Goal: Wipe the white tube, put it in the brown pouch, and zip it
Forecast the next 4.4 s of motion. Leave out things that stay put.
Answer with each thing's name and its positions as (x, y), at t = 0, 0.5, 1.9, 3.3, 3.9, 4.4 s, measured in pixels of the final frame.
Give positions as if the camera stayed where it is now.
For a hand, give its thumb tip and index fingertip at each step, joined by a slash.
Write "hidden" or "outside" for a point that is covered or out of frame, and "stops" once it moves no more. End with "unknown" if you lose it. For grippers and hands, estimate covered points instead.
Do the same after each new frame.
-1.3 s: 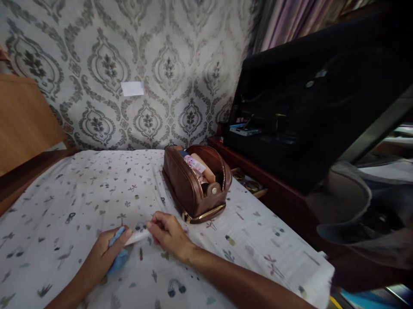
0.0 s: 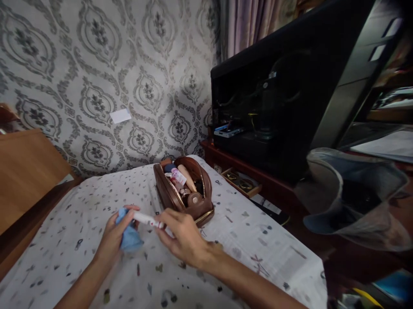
white tube: (148, 221) (181, 174) (178, 177) (178, 177) (177, 175) (179, 173)
blue cloth: (128, 233) (146, 206) (103, 223) stops
left hand: (134, 208)/(136, 209) (151, 186)/(152, 185) (138, 189)/(130, 177) (189, 185)/(172, 166) (192, 186)/(182, 169) (197, 185)/(190, 174)
right hand: (156, 228)/(153, 227) (186, 176)/(187, 177) (201, 151)/(186, 160) (169, 165)/(175, 156) (174, 161)/(175, 156) (179, 154)/(175, 157)

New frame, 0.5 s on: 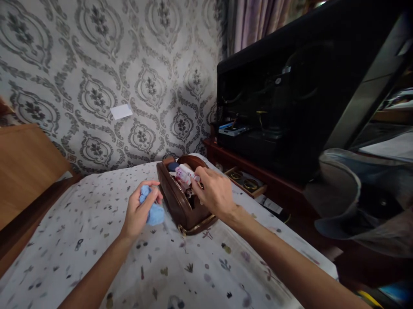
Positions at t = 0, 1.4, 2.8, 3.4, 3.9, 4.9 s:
blue cloth: (152, 209) (105, 224) stops
left hand: (156, 187)/(157, 185) (141, 188)/(132, 176) (196, 186)/(177, 165) (200, 187)/(188, 168) (204, 185)/(196, 174) (159, 177)/(159, 175)
right hand: (194, 177)/(194, 178) (207, 150)/(191, 159) (174, 164)/(179, 154) (178, 160)/(179, 155) (184, 153)/(179, 156) (164, 174)/(163, 165)

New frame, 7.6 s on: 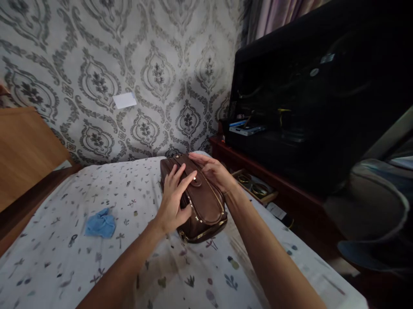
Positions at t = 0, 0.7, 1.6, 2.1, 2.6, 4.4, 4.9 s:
left hand: (195, 198)/(198, 171) (186, 199)/(179, 164) (170, 149)/(169, 152) unknown
right hand: (202, 169)/(188, 153) (175, 192)/(181, 160) (179, 188)/(181, 170) (180, 189)/(183, 169) (179, 189)/(183, 170) (180, 191)/(183, 171) (177, 193)/(178, 173)

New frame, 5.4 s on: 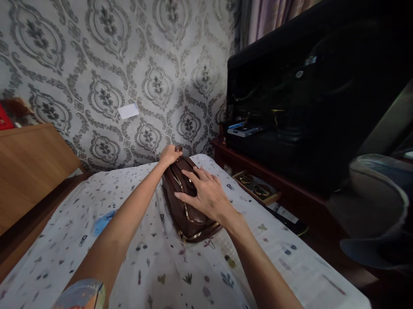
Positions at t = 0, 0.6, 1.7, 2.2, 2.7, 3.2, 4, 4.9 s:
left hand: (181, 154)/(179, 156) (184, 152)/(181, 157) (167, 159)/(166, 162) (172, 158)/(173, 155) (184, 154)/(182, 155) (186, 155)/(182, 159) (173, 163)/(169, 167) (189, 154)/(184, 159)
right hand: (177, 193)/(182, 172) (179, 191)/(184, 172) (179, 203)/(187, 183) (183, 201)/(187, 183) (184, 201)/(187, 183) (183, 201)/(190, 181) (189, 198)/(198, 177) (186, 200)/(193, 187)

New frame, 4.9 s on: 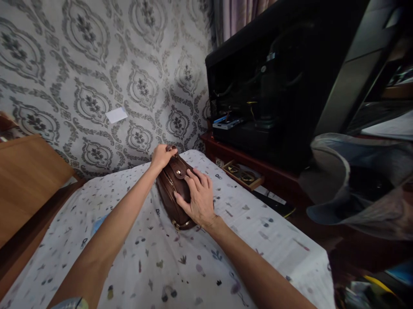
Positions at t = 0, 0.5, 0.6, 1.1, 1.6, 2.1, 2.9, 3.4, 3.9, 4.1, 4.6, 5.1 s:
left hand: (176, 150)/(173, 155) (175, 155)/(171, 158) (169, 159)/(164, 160) (163, 162)/(157, 169) (171, 161)/(169, 158) (179, 154)/(174, 158) (183, 157)/(177, 162) (166, 164)/(158, 170) (165, 165)/(163, 171) (168, 171)/(166, 171) (167, 173)/(167, 171) (162, 165)/(160, 172)
right hand: (175, 191)/(181, 178) (176, 191)/(181, 178) (176, 191)/(181, 178) (176, 190)/(181, 177) (178, 190)/(181, 179) (177, 191)/(180, 181) (177, 190)/(180, 177) (182, 205)/(188, 185) (183, 205)/(186, 186) (185, 202)/(186, 185) (184, 202)/(184, 184) (182, 203)/(185, 184)

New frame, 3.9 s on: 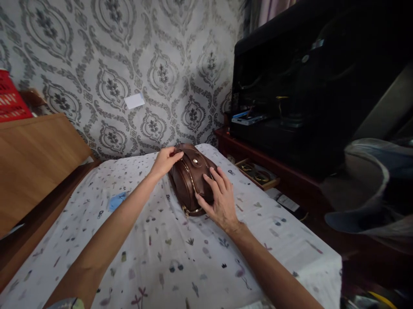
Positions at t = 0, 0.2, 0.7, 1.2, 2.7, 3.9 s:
left hand: (182, 153)/(179, 158) (185, 159)/(182, 159) (183, 161)/(183, 159) (179, 153)/(177, 159) (201, 146)/(196, 151) (187, 158)/(181, 165)
right hand: (197, 192)/(202, 175) (199, 190)/(202, 174) (198, 190)/(200, 174) (196, 191)/(200, 174) (199, 189)/(203, 173) (204, 185)/(218, 166)

